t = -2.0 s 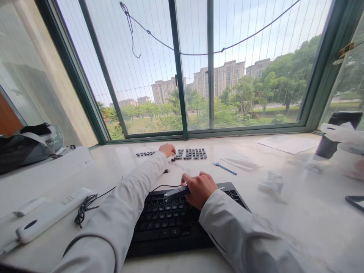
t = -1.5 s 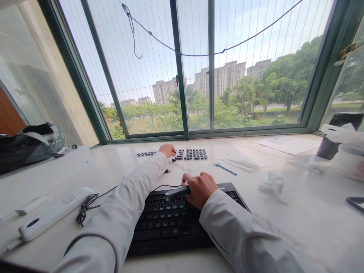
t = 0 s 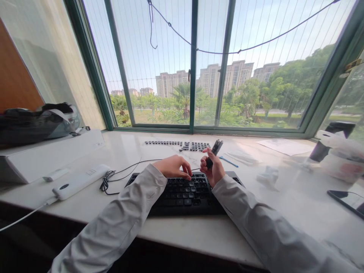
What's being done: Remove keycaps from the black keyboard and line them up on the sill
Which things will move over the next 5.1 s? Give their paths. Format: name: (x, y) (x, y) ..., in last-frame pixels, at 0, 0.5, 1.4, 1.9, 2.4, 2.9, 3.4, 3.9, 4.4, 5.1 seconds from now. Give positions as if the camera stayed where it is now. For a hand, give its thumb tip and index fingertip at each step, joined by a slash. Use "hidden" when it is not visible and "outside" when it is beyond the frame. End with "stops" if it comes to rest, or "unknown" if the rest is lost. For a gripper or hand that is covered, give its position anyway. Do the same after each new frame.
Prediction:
dark keycap puller: (214, 153) (209, 158) (199, 160) (200, 159) (199, 159) (193, 169) (200, 164) (196, 162) (198, 160) (202, 153)
left hand: (191, 181)/(192, 178) (192, 179)/(189, 179) (185, 182)/(182, 184) (183, 184)/(187, 186) (190, 185)/(187, 182) (186, 182)/(184, 182) (194, 169)/(191, 170) (192, 156)/(192, 155) (190, 158)/(193, 153) (190, 156)/(189, 152)
right hand: (207, 147)/(205, 153) (203, 148)/(203, 152) (189, 157)/(192, 161) (190, 154)/(195, 166) (186, 158)/(191, 170) (184, 165)/(187, 177) (190, 160)/(194, 171) (197, 163)/(194, 155) (200, 161)/(196, 154) (202, 154)/(203, 151)

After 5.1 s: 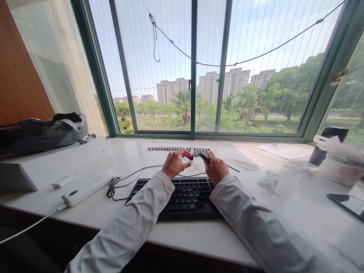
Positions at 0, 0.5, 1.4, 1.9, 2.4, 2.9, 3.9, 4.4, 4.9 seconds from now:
dark keycap puller: (205, 159) (200, 162) (201, 159) (196, 164) (195, 165) (196, 164) (205, 156) (202, 164) (203, 165)
black keycap: (192, 158) (183, 160) (179, 149) hidden hidden hidden hidden hidden hidden
left hand: (193, 162)/(192, 157) (185, 163)/(185, 160) (180, 152)/(179, 151) (180, 152)/(180, 150) (180, 151)/(180, 150) (179, 149)/(180, 148) (182, 184)/(185, 183) (187, 194)/(190, 186) (187, 194)/(190, 187)
right hand: (205, 159)/(205, 157) (203, 165)/(204, 162) (203, 161)/(207, 162) (199, 167)/(202, 169) (198, 168)/(202, 170) (199, 168)/(201, 169) (199, 157)/(201, 165) (193, 161)/(198, 167) (194, 161)/(198, 170)

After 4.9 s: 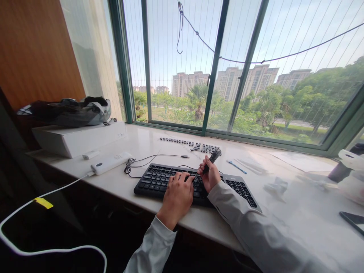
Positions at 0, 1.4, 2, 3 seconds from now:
dark keycap puller: (212, 160) (207, 161) (206, 159) (203, 161)
right hand: (204, 154)/(206, 163) (203, 154)/(203, 162) (195, 157)/(200, 167) (194, 161)/(197, 171)

